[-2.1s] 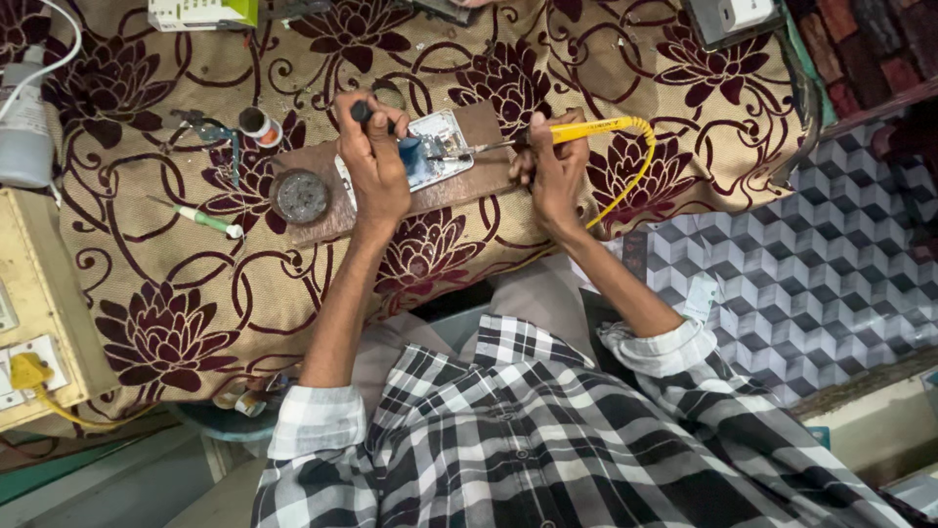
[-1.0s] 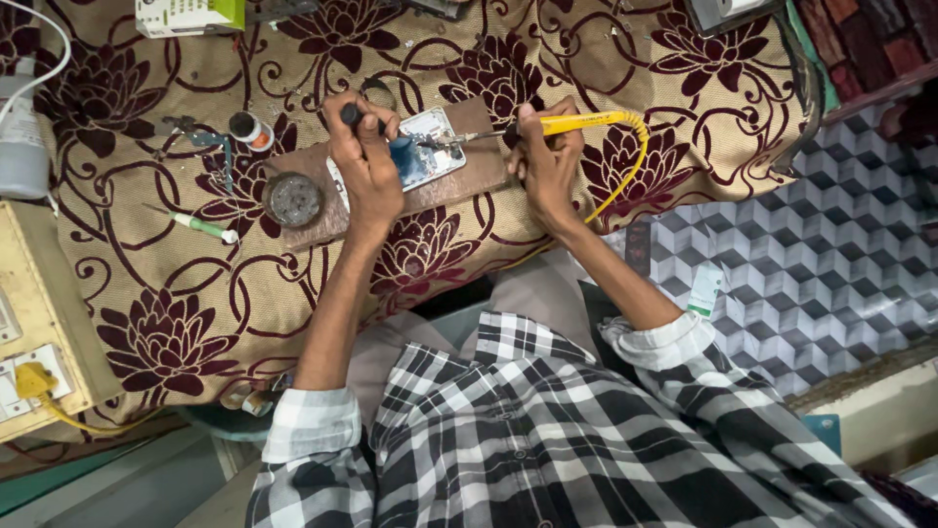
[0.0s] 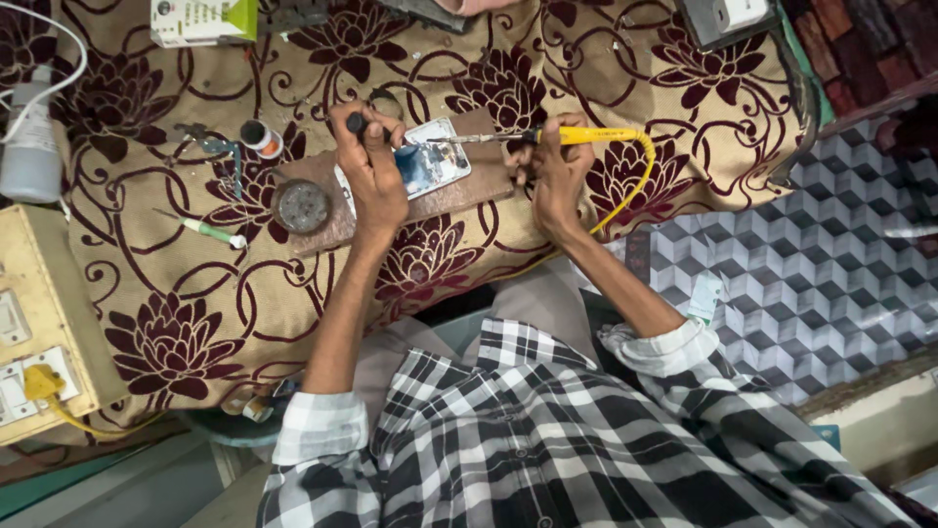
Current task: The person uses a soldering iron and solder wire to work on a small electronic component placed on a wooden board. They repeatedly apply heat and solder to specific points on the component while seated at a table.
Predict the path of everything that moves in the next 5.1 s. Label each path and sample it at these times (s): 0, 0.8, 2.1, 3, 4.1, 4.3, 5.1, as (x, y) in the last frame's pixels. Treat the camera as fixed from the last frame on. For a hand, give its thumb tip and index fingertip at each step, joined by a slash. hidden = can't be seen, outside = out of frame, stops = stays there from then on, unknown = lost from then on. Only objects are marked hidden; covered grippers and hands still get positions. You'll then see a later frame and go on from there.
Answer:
right hand: (553, 122)/(545, 131) (552, 110)/(552, 130) (542, 128)/(544, 147) (543, 123)/(543, 143) (537, 128)/(542, 145) (542, 128)/(546, 150) (536, 125)/(541, 145)

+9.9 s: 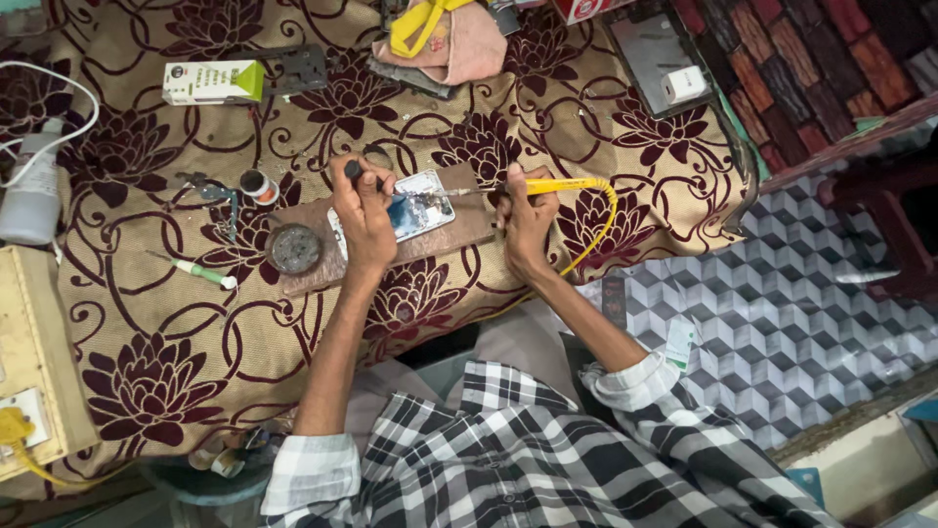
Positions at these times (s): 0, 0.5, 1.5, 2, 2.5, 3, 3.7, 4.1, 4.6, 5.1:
black-handled screwdriver: (355, 172) (351, 169) (353, 170) (359, 169) (371, 169) (380, 175) (347, 158) (355, 156) stops
left hand: (361, 173)/(372, 173) (361, 169)/(370, 172) (360, 169)/(371, 171) (367, 170)/(372, 170) (379, 169)/(384, 171) (383, 170)/(396, 167) (357, 161)/(367, 154) (364, 158)/(382, 156) (362, 166)/(375, 159) (360, 166)/(377, 159)

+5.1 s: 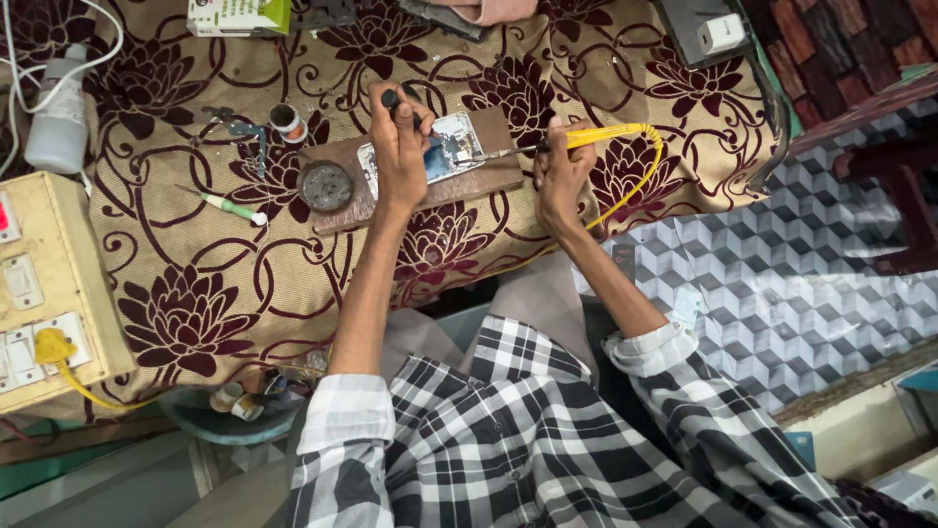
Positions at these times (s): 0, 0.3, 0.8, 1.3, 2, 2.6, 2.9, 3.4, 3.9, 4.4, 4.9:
yellow soldering iron: (575, 138) (572, 136) (568, 136) (573, 142) (571, 146) (576, 152) (575, 151) (584, 154) (579, 160) (660, 124) (570, 147)
black-handled screwdriver: (391, 100) (393, 99) (393, 98) (389, 100) (395, 123) (388, 118) (388, 118) (385, 115) (383, 118) stops
right hand: (558, 123)/(558, 142) (555, 121)/(553, 143) (554, 120)/(553, 139) (553, 126)/(559, 145) (563, 135)/(564, 133) (560, 138)/(560, 150) (565, 147)/(564, 145) (573, 137)/(567, 148) (556, 149)/(561, 135) (631, 130)/(644, 85) (556, 130)/(539, 145)

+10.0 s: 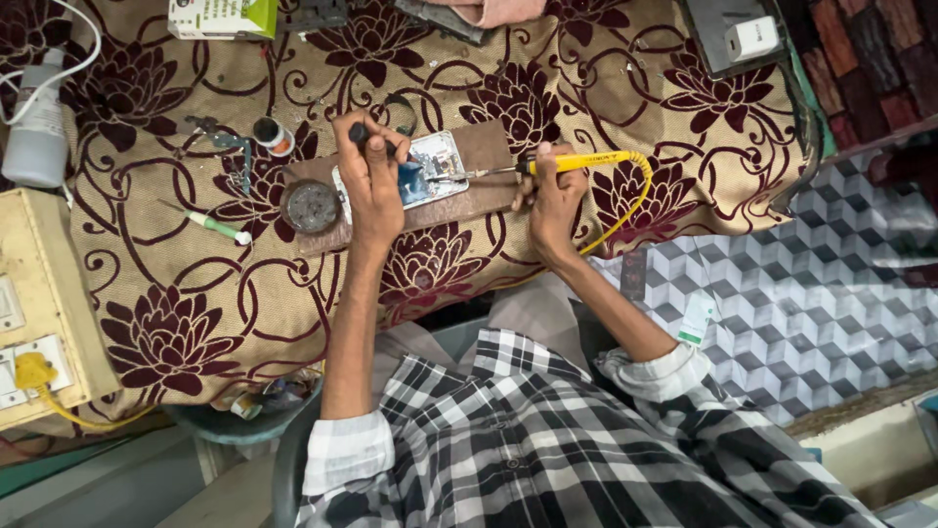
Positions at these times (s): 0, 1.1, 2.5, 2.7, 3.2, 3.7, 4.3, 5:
yellow soldering iron: (564, 161) (563, 164) (568, 163) (569, 161) (584, 153) (565, 154) (558, 149) (557, 151)
right hand: (546, 150)/(535, 170) (547, 150)/(541, 174) (553, 149)/(550, 172) (554, 146)/(550, 169) (568, 133)/(559, 159) (549, 137)/(543, 151) (542, 137)/(532, 150) (540, 140)/(533, 152)

